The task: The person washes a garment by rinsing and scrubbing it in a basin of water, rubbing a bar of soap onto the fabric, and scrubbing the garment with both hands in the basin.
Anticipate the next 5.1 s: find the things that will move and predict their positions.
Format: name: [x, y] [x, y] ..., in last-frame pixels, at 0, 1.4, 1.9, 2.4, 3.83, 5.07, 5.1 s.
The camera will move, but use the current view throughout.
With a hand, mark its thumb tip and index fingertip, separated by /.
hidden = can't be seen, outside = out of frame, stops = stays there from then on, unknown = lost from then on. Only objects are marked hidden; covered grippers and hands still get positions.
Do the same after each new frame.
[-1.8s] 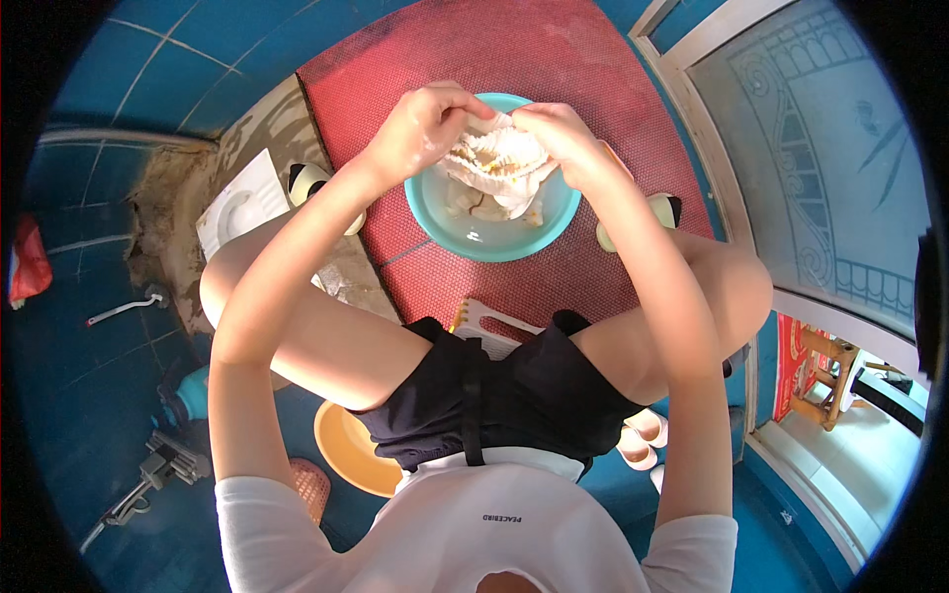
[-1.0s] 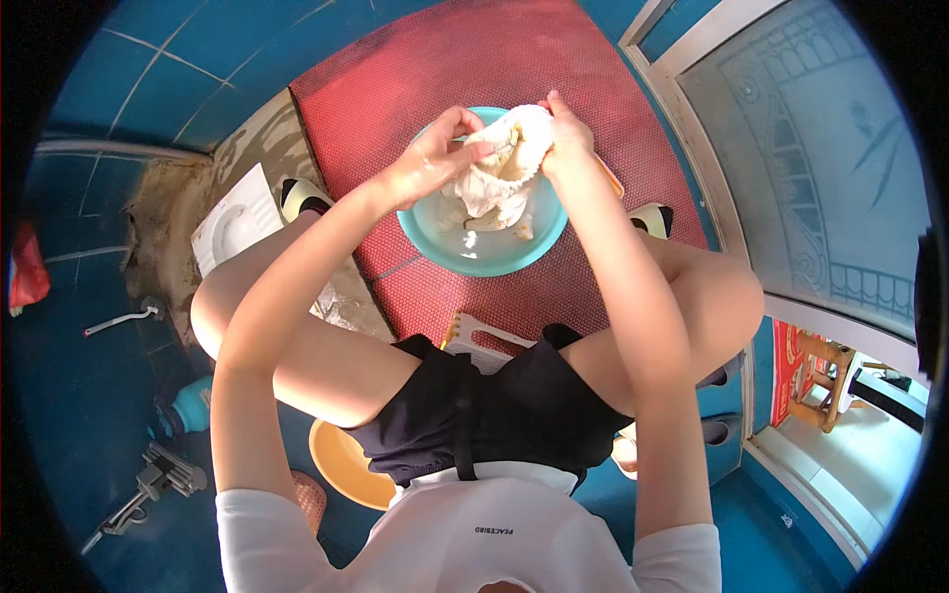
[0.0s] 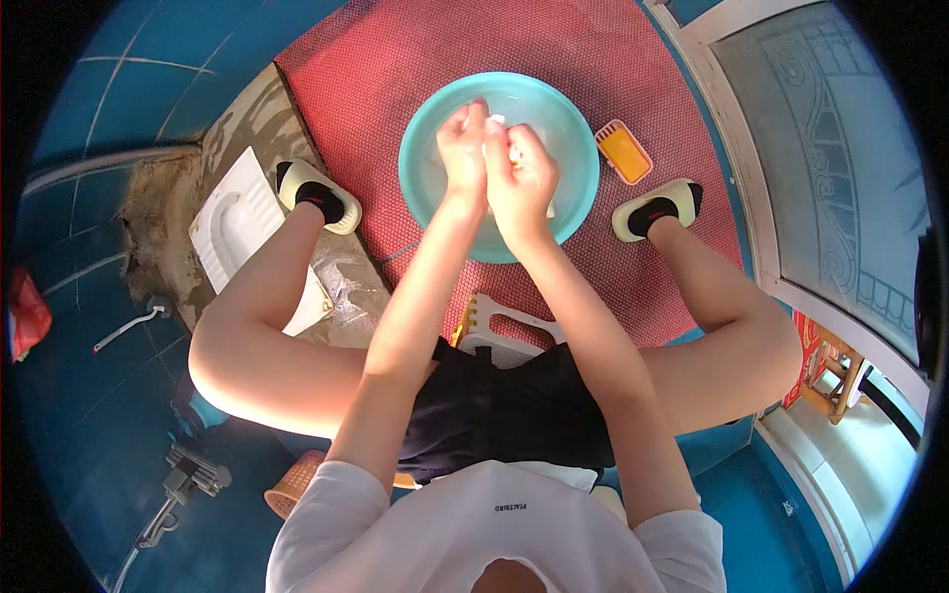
white floral garment: [500, 153] [478, 160] [473, 162] [468, 153] [474, 165] [504, 142] [504, 141]
left hand: [479, 104]/[493, 119] [487, 152]/[495, 146] [478, 157]/[493, 156] [469, 159]/[472, 158] [474, 168]/[490, 167] [443, 112]/[445, 117] [444, 111]/[445, 118]
right hand: [507, 119]/[509, 145] [472, 166]/[481, 169] [473, 149]/[479, 148] [448, 164]/[458, 171] [487, 146]/[489, 164] [553, 81]/[559, 78] [551, 83]/[557, 79]

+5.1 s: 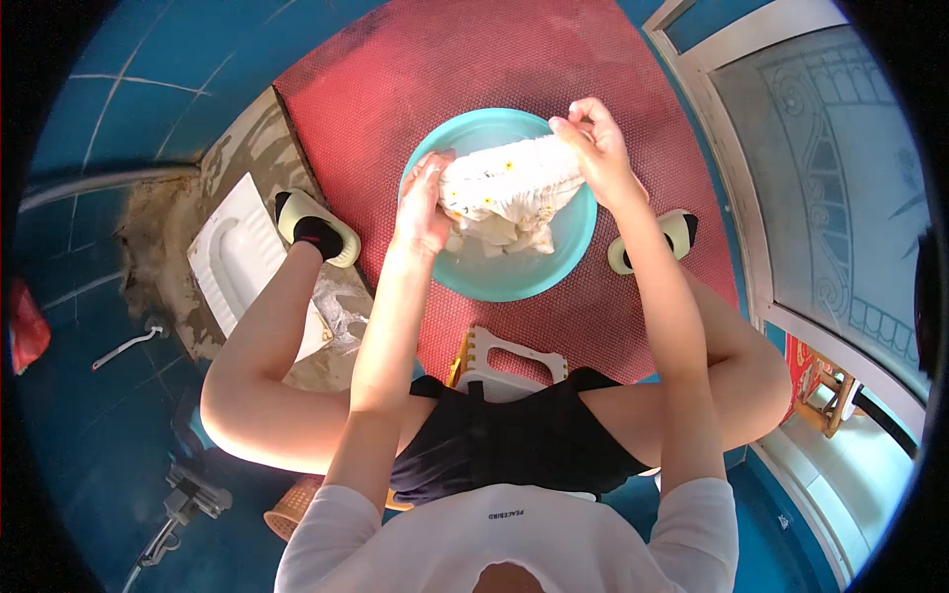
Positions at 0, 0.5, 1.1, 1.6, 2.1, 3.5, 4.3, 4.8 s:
white floral garment: [507, 187] [493, 210] [486, 226] [506, 206] [499, 202] [498, 220] [495, 240] [497, 208]
left hand: [447, 154]/[448, 161] [494, 192]/[481, 179] [486, 184]/[487, 182] [487, 177]/[494, 170] [494, 190]/[475, 189] [480, 186]/[479, 206] [472, 239]/[465, 228] [486, 197]/[485, 177]
right hand: [555, 127]/[561, 122] [504, 179]/[518, 158] [505, 183]/[515, 166] [539, 159]/[533, 162] [500, 198]/[516, 183] [514, 205]/[524, 205] [508, 220]/[508, 208] [517, 208]/[518, 187]

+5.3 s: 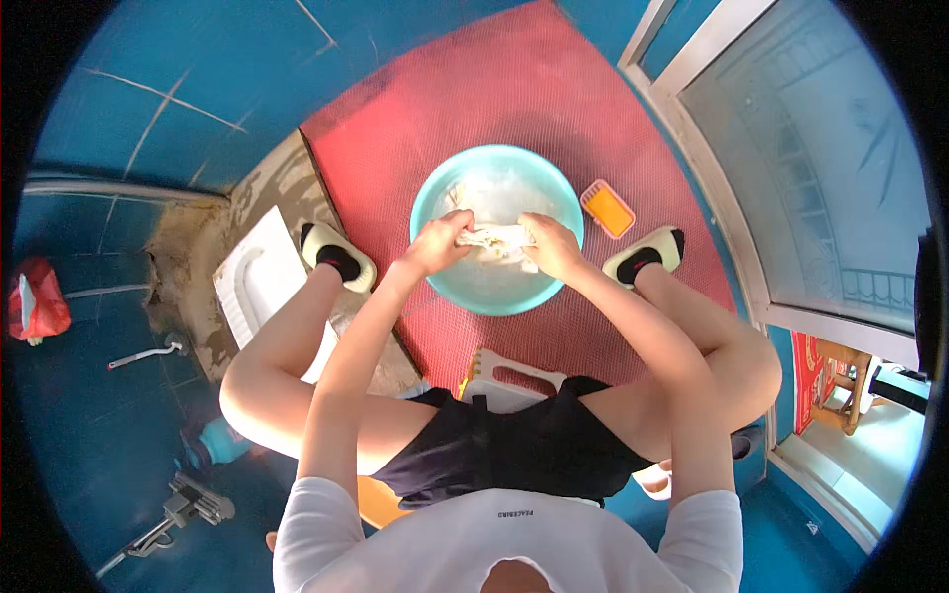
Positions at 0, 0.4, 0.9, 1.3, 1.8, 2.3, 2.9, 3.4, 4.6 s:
white floral garment: [495, 240] [490, 183] [488, 129] [504, 222] [503, 238] [504, 236] [499, 227] [501, 260] [504, 148]
left hand: [466, 244]/[466, 227] [445, 156]/[429, 129] [447, 79]/[437, 60] [484, 204]/[494, 200] [485, 219]/[489, 222] [496, 233]/[486, 229] [489, 221]/[481, 224] [480, 266]/[484, 260] [468, 103]/[471, 101]
right hand: [523, 245]/[522, 224] [531, 163]/[542, 133] [551, 104]/[557, 63] [531, 208]/[527, 185] [528, 222]/[526, 213] [500, 241]/[518, 233] [509, 212]/[513, 226] [518, 266]/[518, 259] [521, 110]/[518, 100]

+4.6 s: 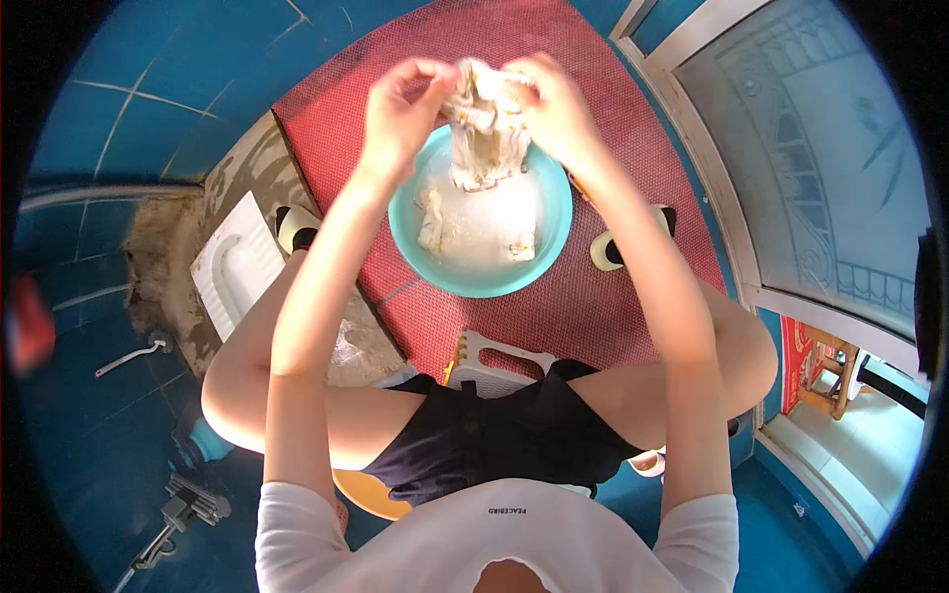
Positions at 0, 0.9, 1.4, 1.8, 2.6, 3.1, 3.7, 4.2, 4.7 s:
white floral garment: [486, 126] [487, 237] [475, 217] [465, 223] [469, 219] [476, 208] [490, 201] stops
left hand: [445, 78]/[450, 75] [471, 214]/[472, 208] [455, 231]/[436, 190] [432, 245]/[430, 235] [447, 230]/[415, 206] [487, 283]/[455, 227] [494, 221]/[465, 193] [461, 211]/[452, 188] [449, 205]/[455, 203]
right hand: [505, 84]/[502, 73] [490, 212]/[495, 193] [493, 229]/[497, 188] [501, 260]/[495, 245] [509, 231]/[504, 220] [502, 216]/[498, 220] [473, 184]/[465, 178] [480, 131]/[467, 139] [551, 169]/[541, 172]

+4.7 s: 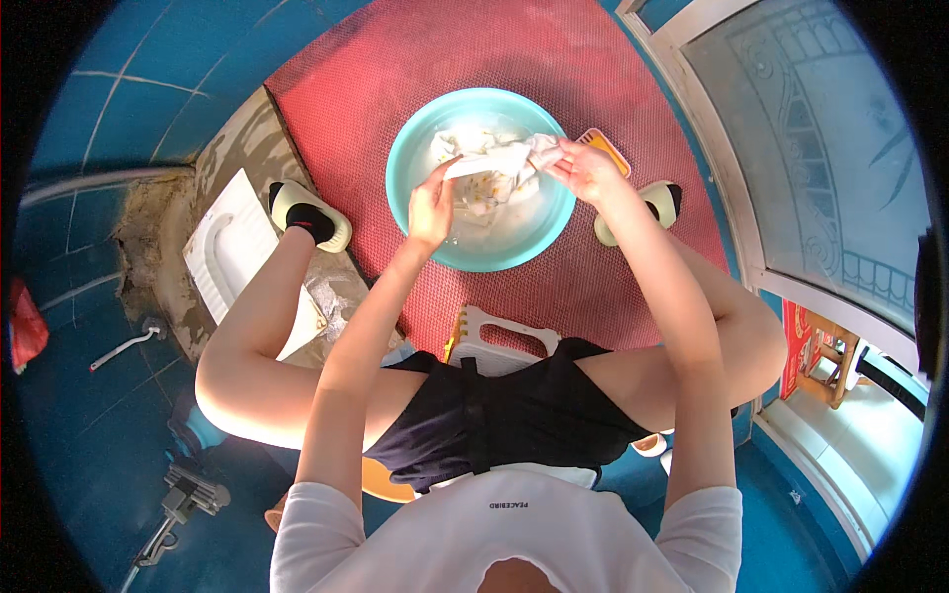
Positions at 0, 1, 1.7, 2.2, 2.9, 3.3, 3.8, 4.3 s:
white floral garment: [494, 169] [441, 123] [474, 157] [429, 134] [472, 44] [433, 46] outside [481, 149]
left hand: [452, 175]/[458, 173] [313, 10]/[366, 18] [489, 139]/[474, 136] [458, 54]/[431, 109] unknown
right hand: [559, 140]/[548, 143] [513, 150]/[505, 118] [495, 74]/[489, 73] [468, 162]/[452, 117] outside outside unknown

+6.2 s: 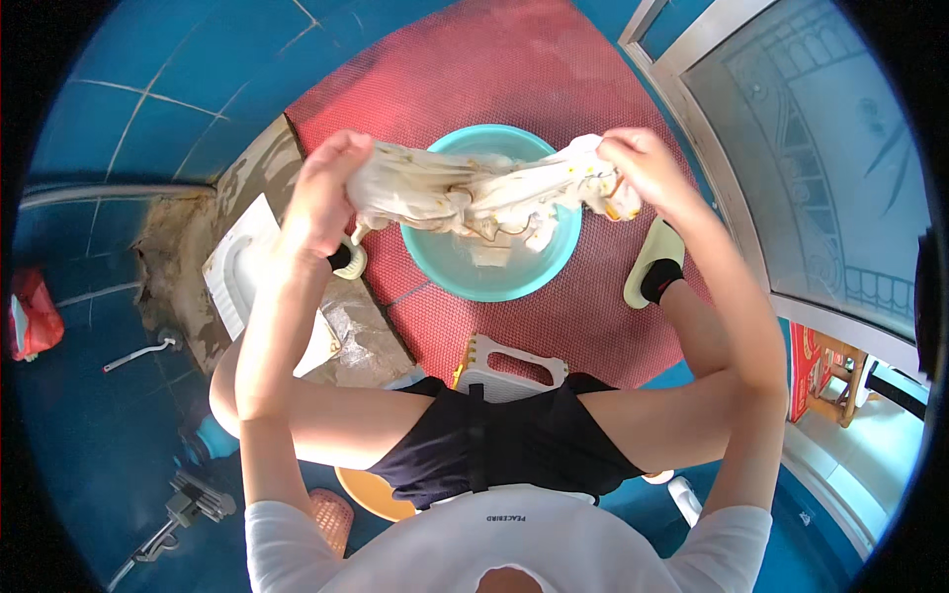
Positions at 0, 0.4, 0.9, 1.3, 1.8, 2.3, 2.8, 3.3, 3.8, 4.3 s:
white floral garment: [482, 193] [492, 200] [487, 202] [481, 211] [489, 216] [487, 202] [493, 202] [490, 208] [494, 214] [497, 222]
left hand: [359, 137]/[369, 143] [413, 172]/[414, 176] [457, 237]/[460, 222] [434, 250]/[434, 245] [489, 186]/[498, 175] [476, 155]/[480, 159] [505, 143]/[498, 145] [490, 152]/[494, 160] [501, 171]/[503, 174] [506, 192]/[506, 192]
right hand: [599, 145]/[593, 159] [568, 208]/[576, 196] [479, 251]/[482, 242] [515, 215]/[514, 219] [502, 141]/[510, 154] [512, 142]/[528, 138] [515, 156]/[512, 160] [512, 164]/[512, 173] [515, 179]/[514, 175] [523, 202]/[523, 194]

